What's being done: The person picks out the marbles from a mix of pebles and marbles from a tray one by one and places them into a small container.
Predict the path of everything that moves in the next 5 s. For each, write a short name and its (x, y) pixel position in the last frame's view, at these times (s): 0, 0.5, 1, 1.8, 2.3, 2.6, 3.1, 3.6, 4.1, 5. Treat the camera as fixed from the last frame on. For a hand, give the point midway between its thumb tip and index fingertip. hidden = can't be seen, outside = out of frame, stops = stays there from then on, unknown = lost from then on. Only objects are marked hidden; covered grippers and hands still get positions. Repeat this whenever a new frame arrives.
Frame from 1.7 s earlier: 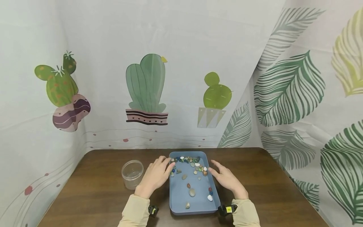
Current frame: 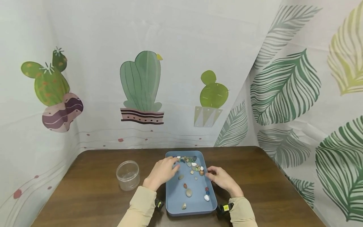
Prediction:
yellow-green glass marble: (197, 169) (197, 169) (197, 169) hidden hidden hidden (189, 163) (172, 162) (153, 158) (126, 163)
left hand: (181, 164) (188, 161) (197, 165) (196, 171) (198, 172) (197, 170) (192, 164) (174, 164) (155, 161) (127, 164)

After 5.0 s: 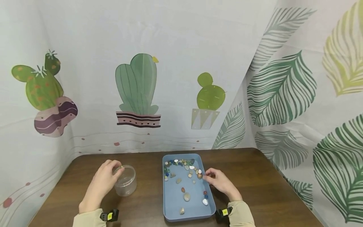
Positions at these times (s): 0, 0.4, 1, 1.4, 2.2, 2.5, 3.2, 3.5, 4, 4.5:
yellow-green glass marble: (122, 167) hidden hidden hidden (127, 192) stops
left hand: (123, 168) (125, 171) (126, 172) (126, 174) (126, 171) (127, 166) (152, 167) (160, 174) (165, 174) (168, 171)

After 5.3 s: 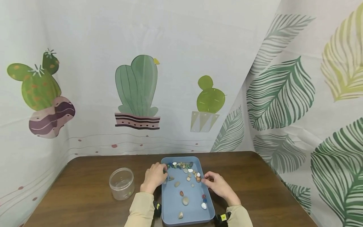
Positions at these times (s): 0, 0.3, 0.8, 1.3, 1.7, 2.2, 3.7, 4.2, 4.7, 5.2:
green glass marble: hidden hidden hidden (166, 166) (154, 167) (140, 169) hidden hidden hidden hidden
left hand: (168, 174) (168, 175) (168, 173) (167, 168) (155, 169) (141, 170) (124, 180) (125, 178) (126, 172) (139, 168)

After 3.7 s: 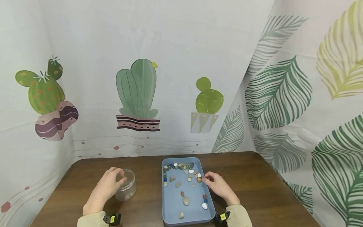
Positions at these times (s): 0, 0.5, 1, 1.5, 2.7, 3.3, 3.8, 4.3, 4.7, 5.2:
left hand: (126, 180) (126, 178) (127, 172) (139, 168) (167, 175) (170, 169) (170, 167) (171, 170) stops

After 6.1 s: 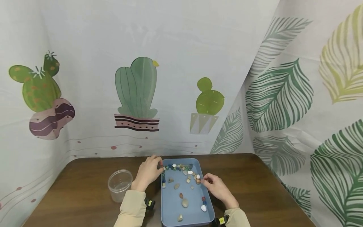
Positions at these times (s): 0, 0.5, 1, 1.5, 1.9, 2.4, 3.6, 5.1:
green glass marble: (163, 167) (155, 165) (134, 171) hidden hidden hidden hidden hidden
left hand: (164, 168) (155, 167) (134, 174) (125, 176) (121, 178) (122, 180) (133, 170) (170, 168)

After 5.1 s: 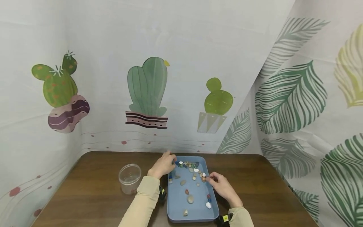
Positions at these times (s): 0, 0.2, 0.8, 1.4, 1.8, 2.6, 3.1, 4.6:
green glass marble: hidden hidden hidden (172, 163) (171, 160) (167, 161) (156, 164) (130, 170)
left hand: (177, 165) (176, 165) (175, 167) (176, 165) (173, 161) (168, 163) (157, 166) (131, 172)

